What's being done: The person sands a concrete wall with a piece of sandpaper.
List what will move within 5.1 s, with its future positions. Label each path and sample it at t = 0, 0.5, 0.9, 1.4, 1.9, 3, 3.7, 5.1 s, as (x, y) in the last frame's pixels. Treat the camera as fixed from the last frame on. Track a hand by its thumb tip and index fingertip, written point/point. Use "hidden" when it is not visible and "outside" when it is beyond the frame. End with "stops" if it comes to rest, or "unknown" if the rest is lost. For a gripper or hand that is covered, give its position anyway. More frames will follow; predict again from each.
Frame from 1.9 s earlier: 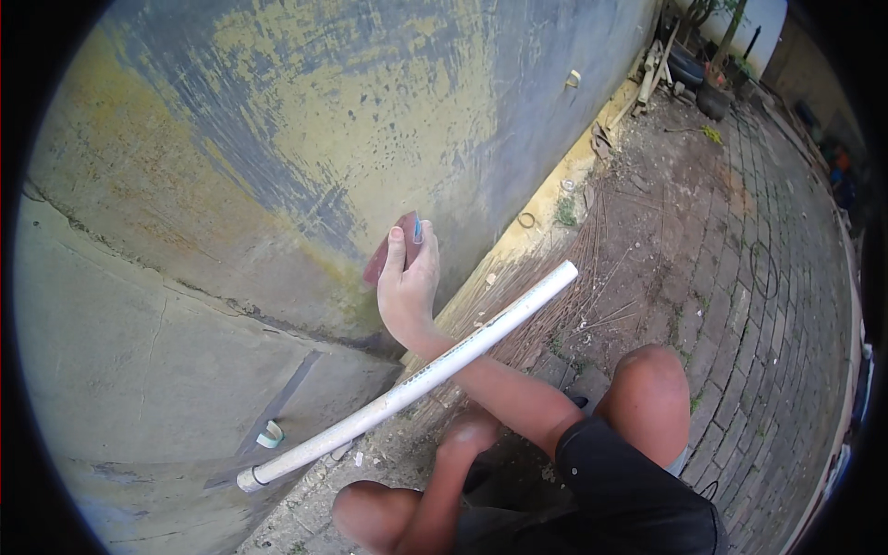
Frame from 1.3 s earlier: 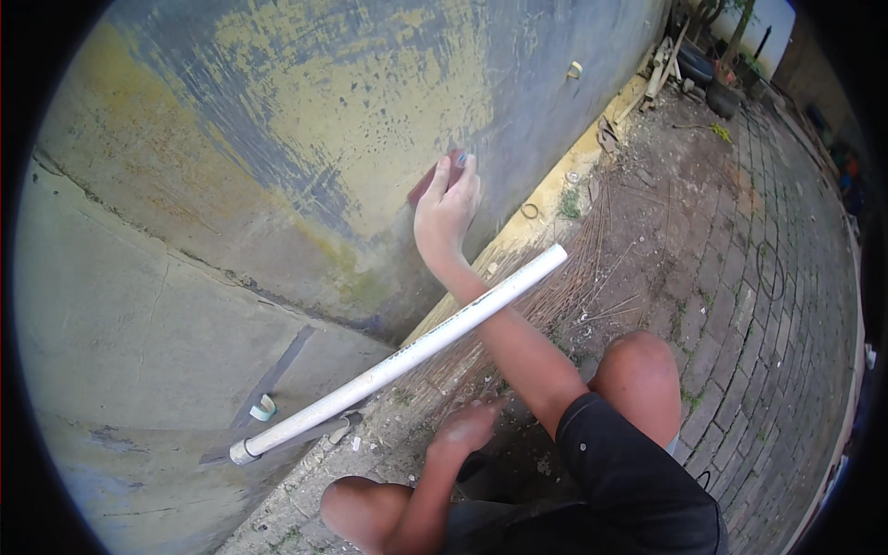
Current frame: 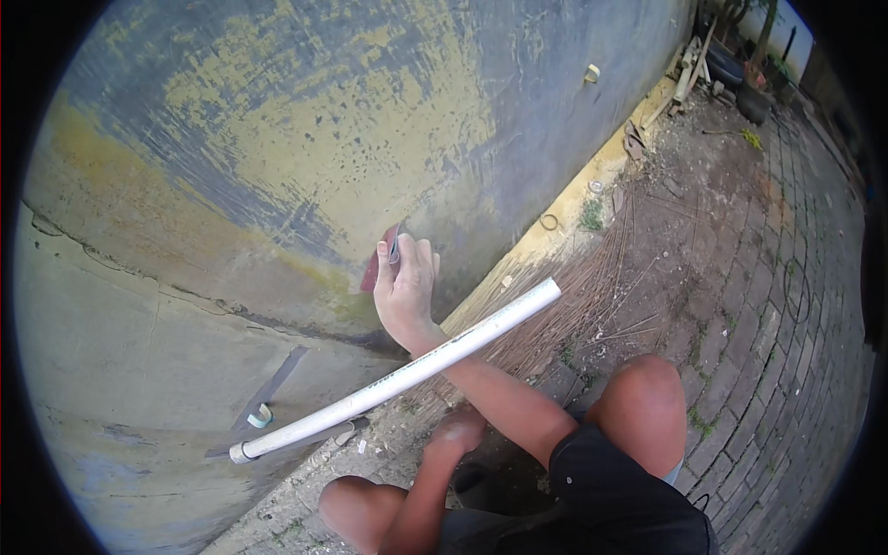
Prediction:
folded reddish-brown sandpaper: (383, 258) (412, 212) (412, 223) (415, 305) (488, 284) (482, 153) (456, 156) (252, 39)
left hand: (477, 426)/(485, 413) (484, 428)/(488, 417) (484, 428)/(494, 416) (502, 412)/(501, 406) (527, 377)/(532, 352) (519, 396)/(522, 365) unknown
right hand: (390, 237)/(398, 243) (407, 210)/(413, 215) (408, 215)/(423, 206) (411, 287)/(420, 281) (488, 295)/(487, 282) (463, 148)/(471, 136) (443, 151)/(463, 136) (219, 44)/(259, 16)

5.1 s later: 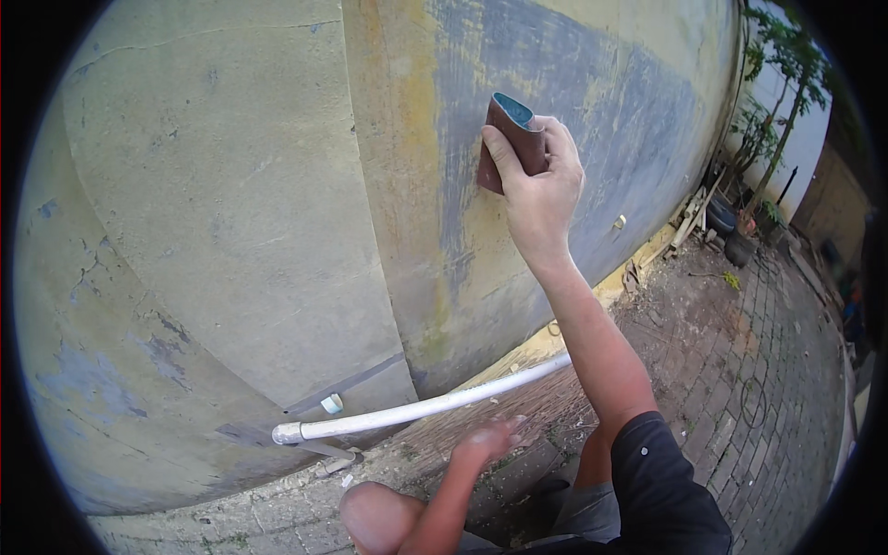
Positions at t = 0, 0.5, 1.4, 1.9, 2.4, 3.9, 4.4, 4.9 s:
folded reddish-brown sandpaper: (511, 144) (512, 134) (506, 195) (507, 209) (579, 275) (601, 304) (590, 305) (594, 298)
right hand: (495, 132)/(516, 132) (492, 118)/(512, 118) (498, 168)/(509, 172) (500, 182)/(510, 184) (583, 246)/(580, 248) (601, 276)/(590, 278) (590, 277)/(580, 279) (601, 272)/(589, 275)

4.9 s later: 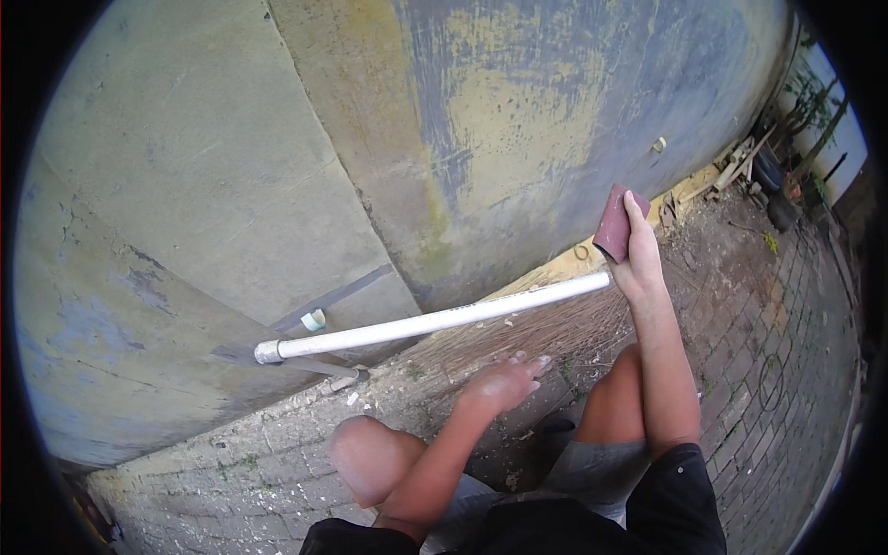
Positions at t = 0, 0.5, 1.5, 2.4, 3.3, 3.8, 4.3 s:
folded reddish-brown sandpaper: (619, 223) (607, 219) (511, 201) (542, 175) (558, 165) (559, 160) (578, 158)
left hand: (536, 386)/(542, 358) (536, 378)/(542, 351) (523, 372)/(531, 348) (530, 380)/(535, 355) stops
right hand: (628, 194)/(615, 196) (610, 192)/(597, 192) (504, 205)/(489, 148) (533, 176)/(527, 127) (552, 164)/(544, 127) (557, 162)/(550, 125) (568, 150)/(581, 130)

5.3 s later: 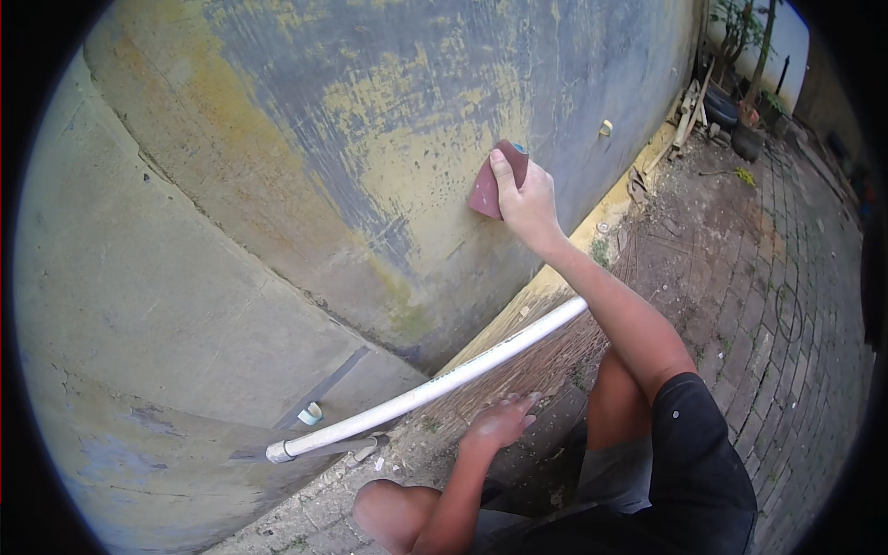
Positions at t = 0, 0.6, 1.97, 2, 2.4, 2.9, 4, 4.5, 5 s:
folded reddish-brown sandpaper: (497, 180) (494, 178) (468, 161) (470, 171) (541, 120) (501, 128) (504, 106) (489, 115) (495, 135)
left hand: (532, 418)/(534, 392) (539, 416)/(542, 391) (547, 420)/(549, 394) (548, 419)/(551, 393) (550, 408)/(555, 382) (548, 413)/(550, 389) (550, 404)/(551, 380) (542, 412)/(544, 387) (549, 413)/(549, 391)
right hand: (505, 147)/(506, 158) (487, 167)/(496, 168) (465, 172)/(477, 154) (465, 179)/(475, 161) (521, 122)/(528, 127) (494, 114)/(506, 122) (496, 90)/(513, 77) (490, 123)/(480, 83) (509, 154)/(485, 106)

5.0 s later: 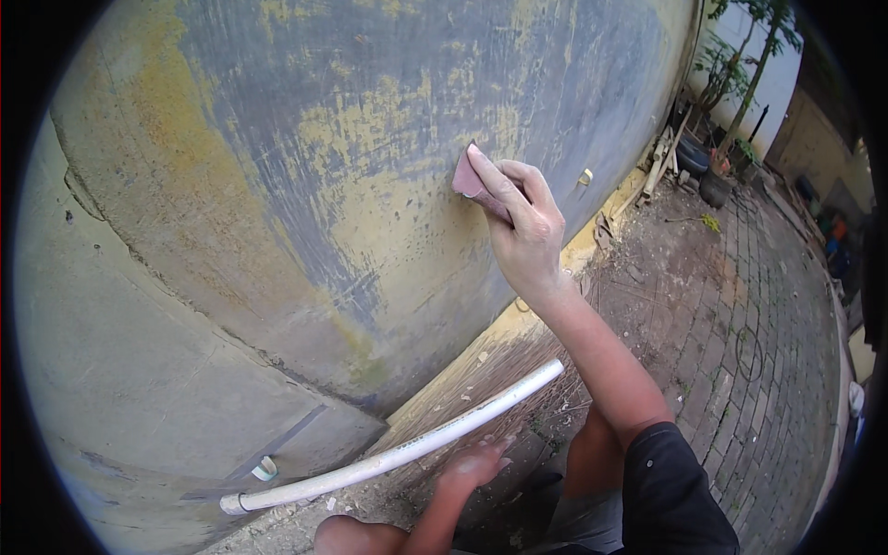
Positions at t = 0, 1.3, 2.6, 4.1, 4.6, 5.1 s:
folded reddish-brown sandpaper: (480, 185) (464, 161) (500, 154) (381, 265) (462, 274) (365, 269)
left hand: (507, 461)/(506, 438) (511, 465)/(512, 443) (528, 470)/(525, 447) outside outside outside
right hand: (490, 205)/(475, 153) (472, 182)/(468, 129) (471, 148)/(490, 147) (411, 267)/(407, 280) (422, 267)/(424, 275) (391, 259)/(391, 265)

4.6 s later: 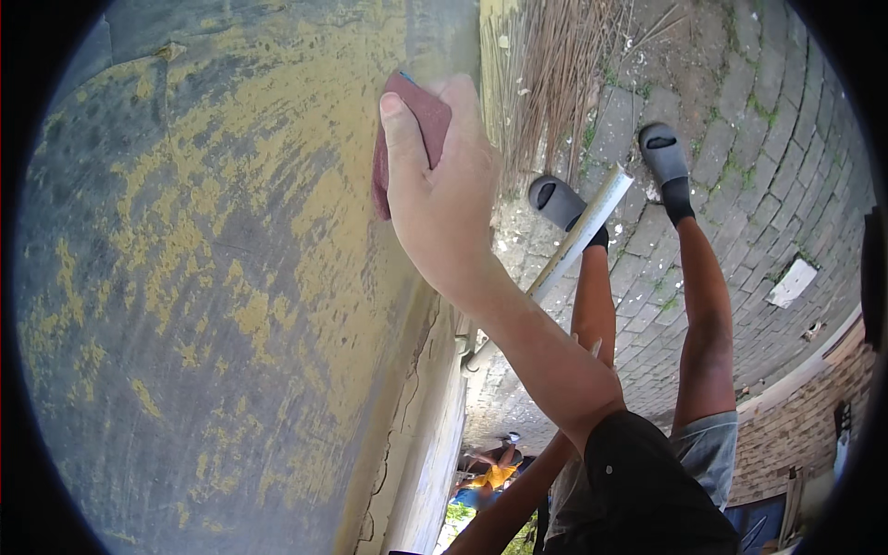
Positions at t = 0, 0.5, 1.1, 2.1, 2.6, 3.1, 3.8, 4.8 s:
folded reddish-brown sandpaper: (409, 142) (378, 350) (372, 377) (364, 366) (383, 142) (377, 364) (416, 175) (353, 207)
right hand: (376, 214)/(386, 213) (359, 280)/(367, 282) (355, 276)/(370, 280) (335, 303)/(346, 300) (353, 178)/(358, 186) (354, 296)/(360, 293) (404, 147)/(417, 139) (336, 205)/(344, 200)

